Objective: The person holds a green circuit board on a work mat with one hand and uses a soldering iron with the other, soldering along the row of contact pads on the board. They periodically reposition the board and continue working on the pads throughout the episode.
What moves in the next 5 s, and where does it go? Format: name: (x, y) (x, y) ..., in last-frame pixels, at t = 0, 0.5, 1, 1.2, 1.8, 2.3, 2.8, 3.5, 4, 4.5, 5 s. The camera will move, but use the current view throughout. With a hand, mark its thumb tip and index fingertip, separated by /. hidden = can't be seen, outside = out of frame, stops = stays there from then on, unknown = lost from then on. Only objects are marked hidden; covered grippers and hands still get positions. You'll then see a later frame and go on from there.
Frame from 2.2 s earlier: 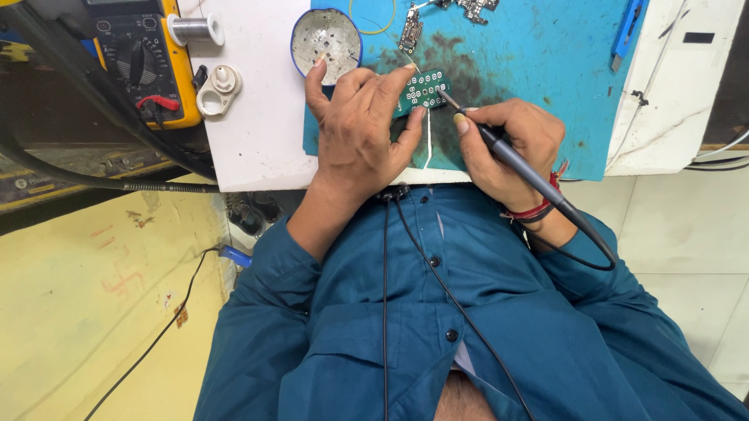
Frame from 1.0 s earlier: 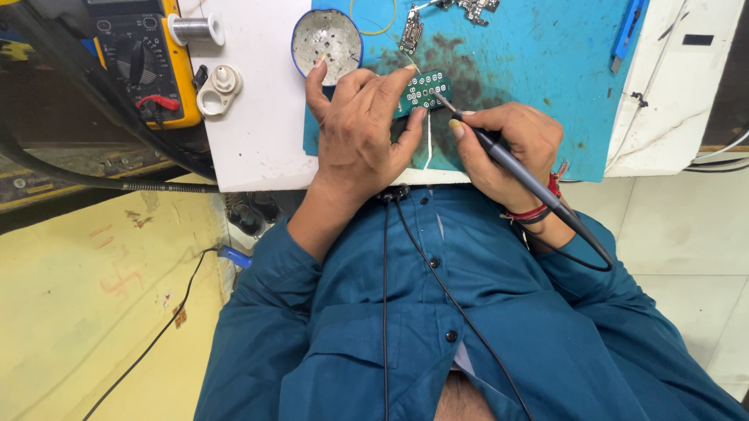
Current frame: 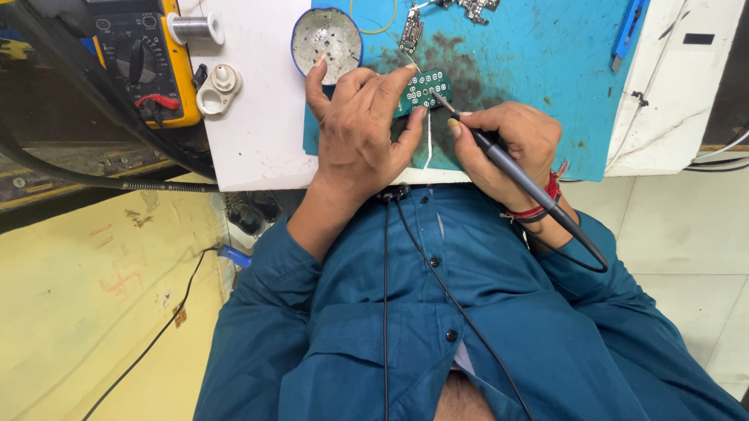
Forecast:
grey soldering iron: (509, 165) (507, 164) (507, 165) (506, 165) (506, 166) (505, 165) (506, 169) (509, 160) (513, 147) stops
right hand: (455, 123)/(467, 118) (453, 124)/(464, 117) (453, 124)/(464, 117) (453, 125)/(464, 118) (454, 124)/(465, 119) (451, 126)/(462, 117) (453, 127)/(465, 122) (459, 114)/(474, 105) (458, 114)/(478, 95) (468, 109)/(477, 106) (460, 111)/(470, 105)

